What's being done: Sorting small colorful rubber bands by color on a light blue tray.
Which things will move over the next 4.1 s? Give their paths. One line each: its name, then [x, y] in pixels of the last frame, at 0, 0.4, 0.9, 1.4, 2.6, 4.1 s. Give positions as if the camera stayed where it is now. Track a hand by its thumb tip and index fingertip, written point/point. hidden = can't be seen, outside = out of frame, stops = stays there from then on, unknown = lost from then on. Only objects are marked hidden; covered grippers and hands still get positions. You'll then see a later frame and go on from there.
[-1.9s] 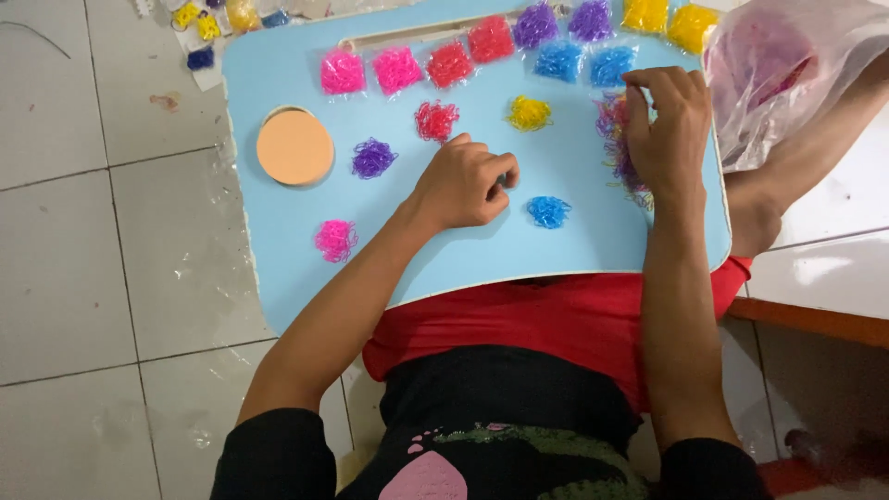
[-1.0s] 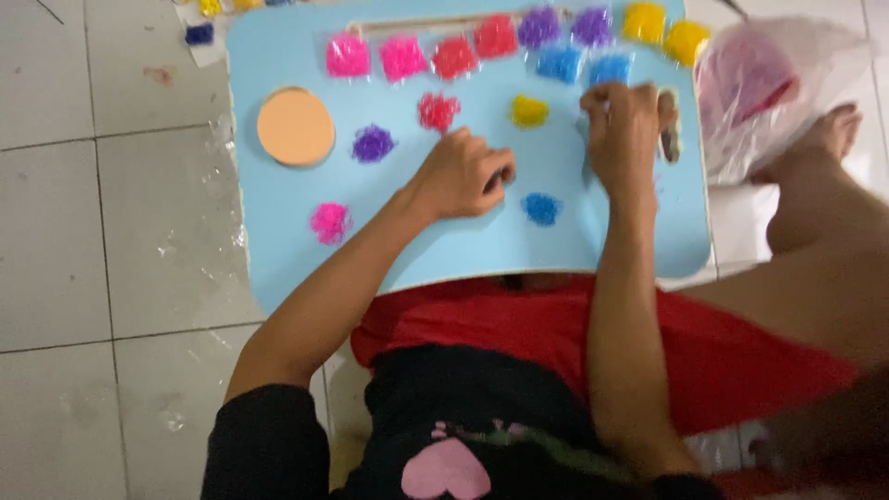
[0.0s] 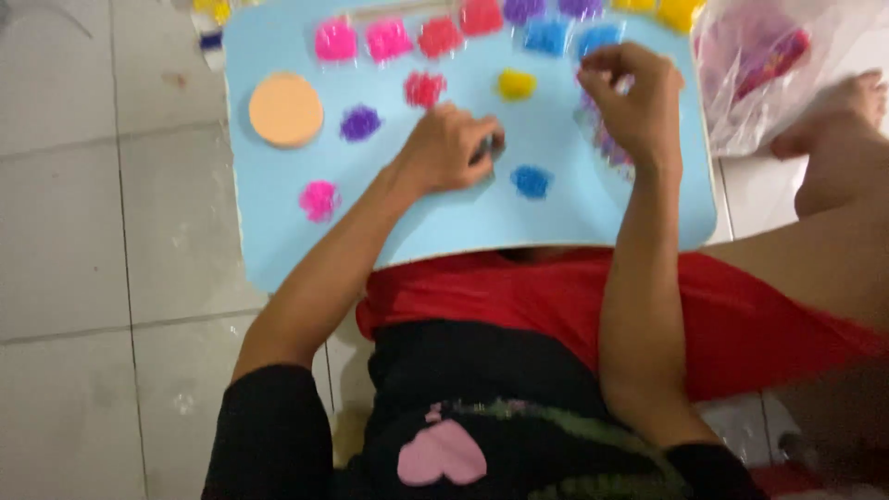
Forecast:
small pink rubber band: [581, 71] [509, 113] [445, 116] [306, 187] hidden hidden
left hand: [486, 153]/[491, 147] [507, 127]/[500, 103] [437, 119]/[444, 116] [299, 187]/[305, 188] [493, 136]/[489, 133] [508, 134]/[507, 113]
right hand: [580, 75]/[584, 56] [514, 120]/[520, 110] [531, 112]/[532, 103] [557, 106]/[551, 98] [582, 103]/[582, 103] [520, 111]/[514, 113]

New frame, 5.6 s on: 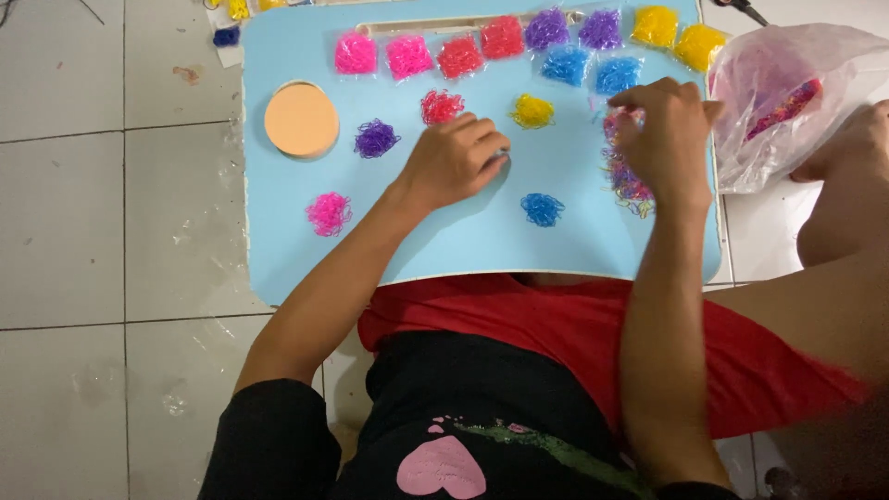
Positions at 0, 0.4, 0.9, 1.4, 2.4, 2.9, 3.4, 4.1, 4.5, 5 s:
right hand: [628, 119]/[611, 100] [659, 103]/[654, 89] [612, 113]/[610, 105] [614, 108]/[609, 109] [615, 112]/[613, 109] [615, 108]/[614, 105] [624, 105]/[626, 102] [611, 110]/[611, 103] [606, 114]/[597, 103] [598, 129]/[591, 121]

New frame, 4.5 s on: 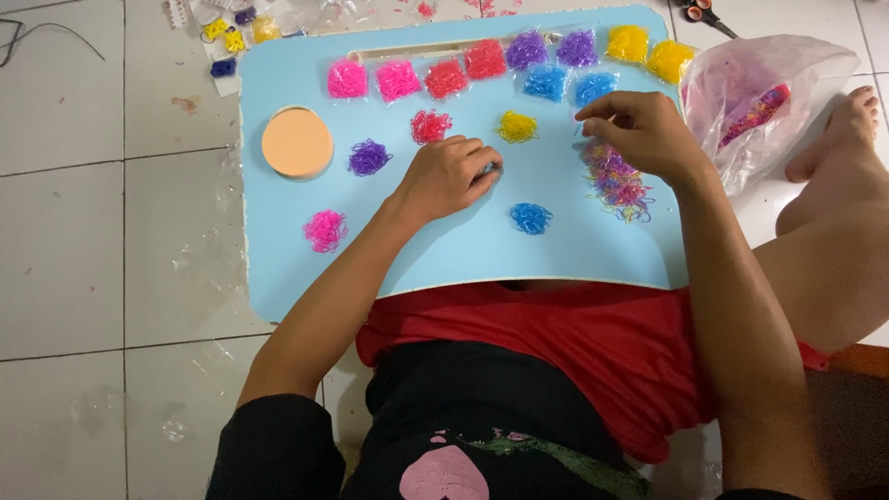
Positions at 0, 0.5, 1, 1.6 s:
small pink rubber band: hidden [571, 141] [562, 145] [509, 157]
right hand: [590, 127]/[582, 118] [584, 141]/[577, 135] [572, 150]/[567, 142] [518, 165]/[514, 159]

